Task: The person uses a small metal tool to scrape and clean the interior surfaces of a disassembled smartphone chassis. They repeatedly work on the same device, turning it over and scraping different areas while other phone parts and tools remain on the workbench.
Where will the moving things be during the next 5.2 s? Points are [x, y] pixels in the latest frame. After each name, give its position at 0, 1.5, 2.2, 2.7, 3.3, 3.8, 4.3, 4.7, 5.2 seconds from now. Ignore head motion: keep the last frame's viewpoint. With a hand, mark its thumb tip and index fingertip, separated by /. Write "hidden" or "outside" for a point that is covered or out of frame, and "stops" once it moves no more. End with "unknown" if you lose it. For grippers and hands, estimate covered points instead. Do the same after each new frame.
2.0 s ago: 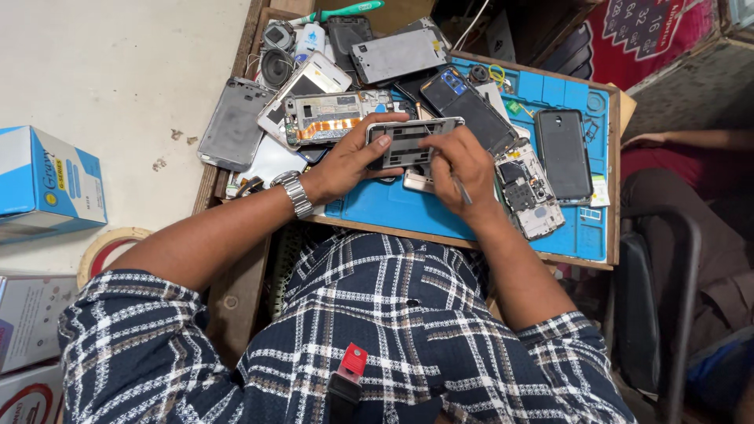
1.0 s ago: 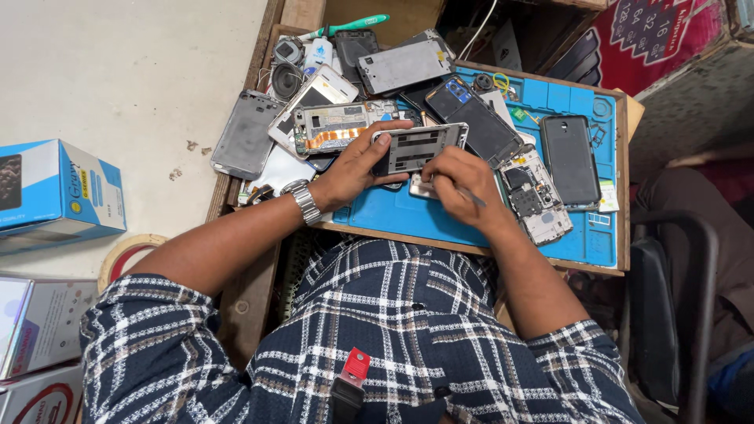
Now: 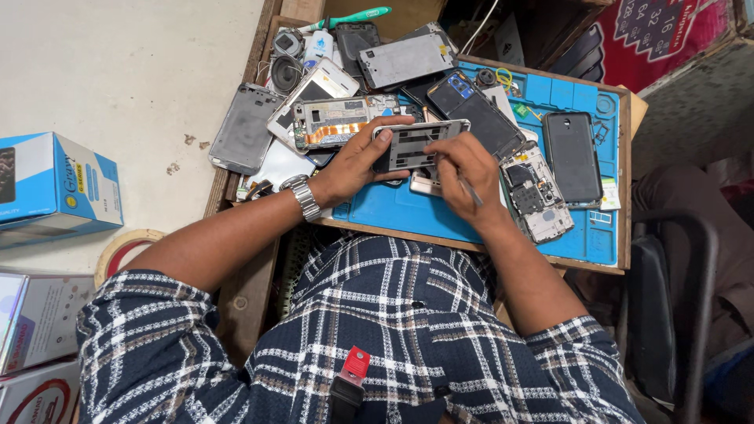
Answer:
thin metal scraping tool: [461, 181] [430, 201] [440, 181] [455, 193] [431, 204] [475, 181] [431, 200] [446, 201] [458, 186]
right hand: [446, 156]/[429, 149] [409, 186]/[399, 182] [425, 168]/[412, 168] [437, 177]/[430, 181] [407, 191]/[400, 195] [455, 157]/[444, 161] [408, 186]/[399, 188] [423, 187]/[418, 191] [440, 159]/[428, 159]

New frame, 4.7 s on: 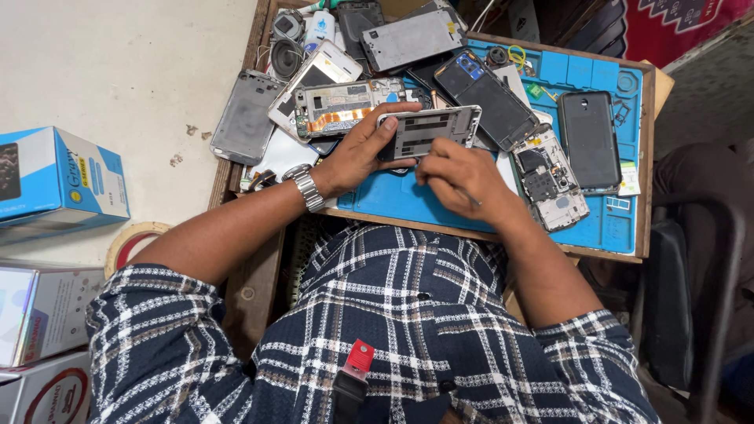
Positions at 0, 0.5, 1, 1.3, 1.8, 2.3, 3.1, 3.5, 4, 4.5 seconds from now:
thin metal scraping tool: [455, 188] [467, 172] [438, 192] [470, 175] [468, 173] [437, 187] [485, 163] [442, 182] [427, 175] [433, 173]
left hand: [392, 119]/[417, 111] [394, 119]/[418, 108] [394, 119]/[419, 109] [393, 119]/[418, 110] [394, 119]/[419, 111] [394, 118]/[419, 110] [393, 121]/[419, 110] [399, 126]/[424, 108] [401, 127]/[426, 109] [402, 132]/[424, 110]
right hand: [431, 174]/[425, 179] [448, 145]/[436, 144] [416, 179]/[411, 183] [451, 160]/[443, 166] [449, 145]/[435, 145] [412, 171]/[400, 169] [469, 142]/[455, 139] [421, 158]/[408, 152] [416, 158]/[405, 156] [415, 156]/[405, 156]

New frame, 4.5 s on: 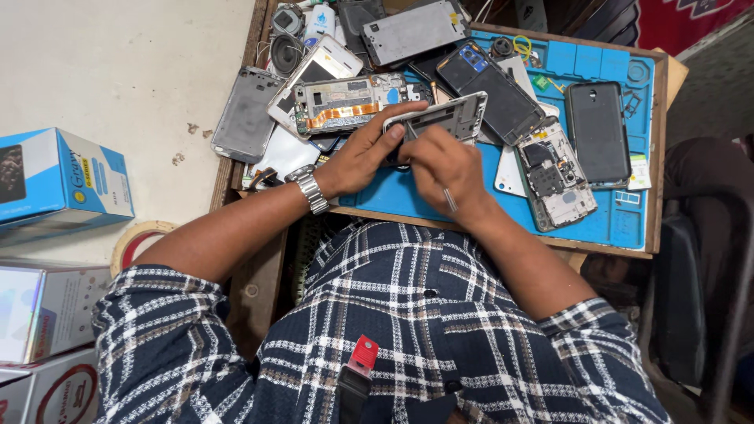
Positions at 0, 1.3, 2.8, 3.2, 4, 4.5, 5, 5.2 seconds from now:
thin metal scraping tool: [434, 170] [475, 169] [431, 196] [439, 187] [479, 166] [477, 169] stops
right hand: [415, 153]/[405, 153] [459, 149]/[455, 153] [405, 178]/[403, 180] [413, 169]/[408, 172] [463, 133]/[444, 129] [460, 136]/[453, 141] stops

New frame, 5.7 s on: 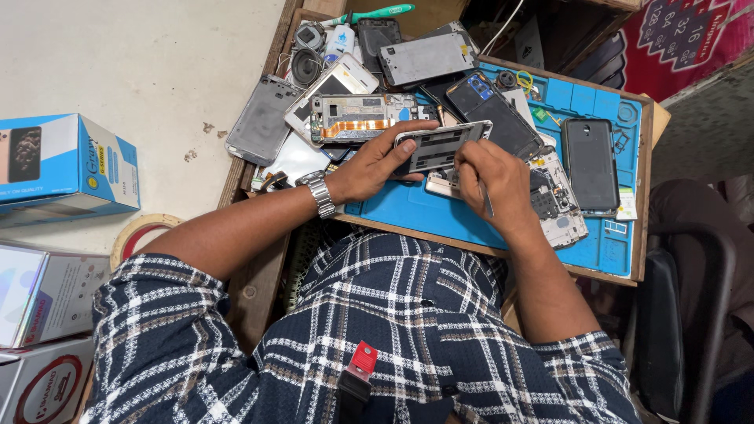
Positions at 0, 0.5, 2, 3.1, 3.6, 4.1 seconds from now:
thin metal scraping tool: [482, 187] [481, 188] [476, 196] [444, 179] [452, 173] [452, 185]
left hand: [413, 143]/[436, 126] [413, 144]/[435, 127] [415, 149]/[422, 147] [412, 127]/[430, 116] [406, 126]/[428, 122] [404, 129]/[428, 126]
right hand: [468, 159]/[464, 163] [468, 160]/[463, 163] [459, 174]/[459, 153] [433, 159]/[428, 133] [429, 156]/[424, 135] [430, 170]/[423, 163]

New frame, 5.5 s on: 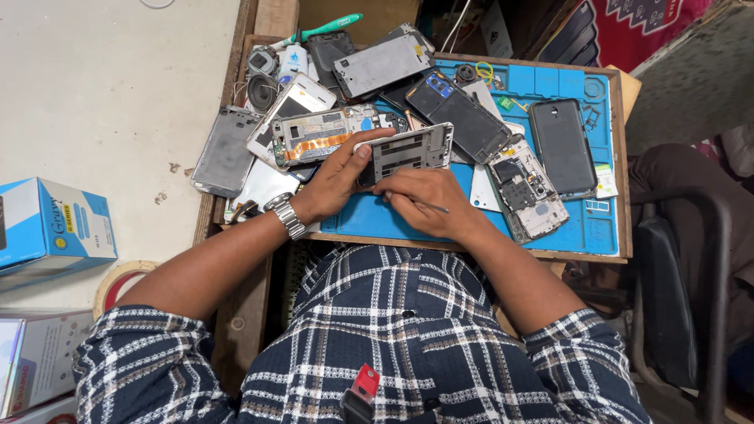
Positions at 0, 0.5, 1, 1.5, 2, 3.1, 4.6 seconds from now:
silver smartphone chassis with black strips: [403, 154] [401, 152] [401, 151] [401, 151] [401, 151] [403, 151] [559, 164]
thin metal scraping tool: [413, 199] [446, 177] [448, 176] [449, 178] [448, 179] [452, 183] [590, 230]
left hand: [368, 146]/[394, 133] [365, 146]/[391, 129] [386, 177]/[391, 129] [389, 183]/[392, 129] [388, 182]/[391, 129] [389, 182]/[394, 129] [549, 177]/[583, 136]
right hand: [394, 193]/[382, 190] [430, 165]/[418, 165] [432, 167]/[418, 167] [433, 168]/[419, 168] [432, 169]/[419, 168] [430, 169]/[419, 168] [586, 197]/[588, 189]

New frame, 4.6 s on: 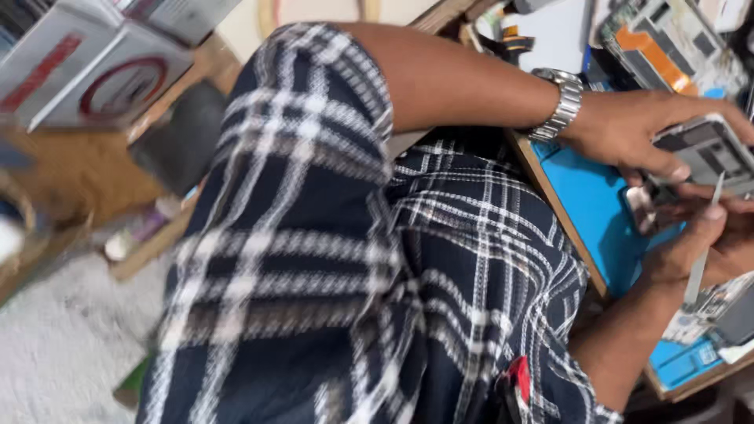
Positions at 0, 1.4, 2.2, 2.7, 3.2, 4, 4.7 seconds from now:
silver smartphone chassis with black strips: [707, 157] [480, 121] [480, 127] stops
thin metal scraping tool: [705, 241] [513, 162] [542, 161] [532, 153] [533, 158] [527, 156] [504, 155]
left hand: [685, 171]/outside [450, 131]/[467, 91] [449, 137]/[469, 96] [448, 137]/[466, 96] [448, 137]/[467, 97] [448, 137]/[467, 97] [449, 130]/[470, 98]
right hand: [716, 203]/[715, 194] [497, 131]/[486, 119] [525, 130]/[517, 114] [514, 130]/[523, 125] [517, 130]/[520, 121] [519, 130]/[519, 123] [489, 150]/[486, 137]

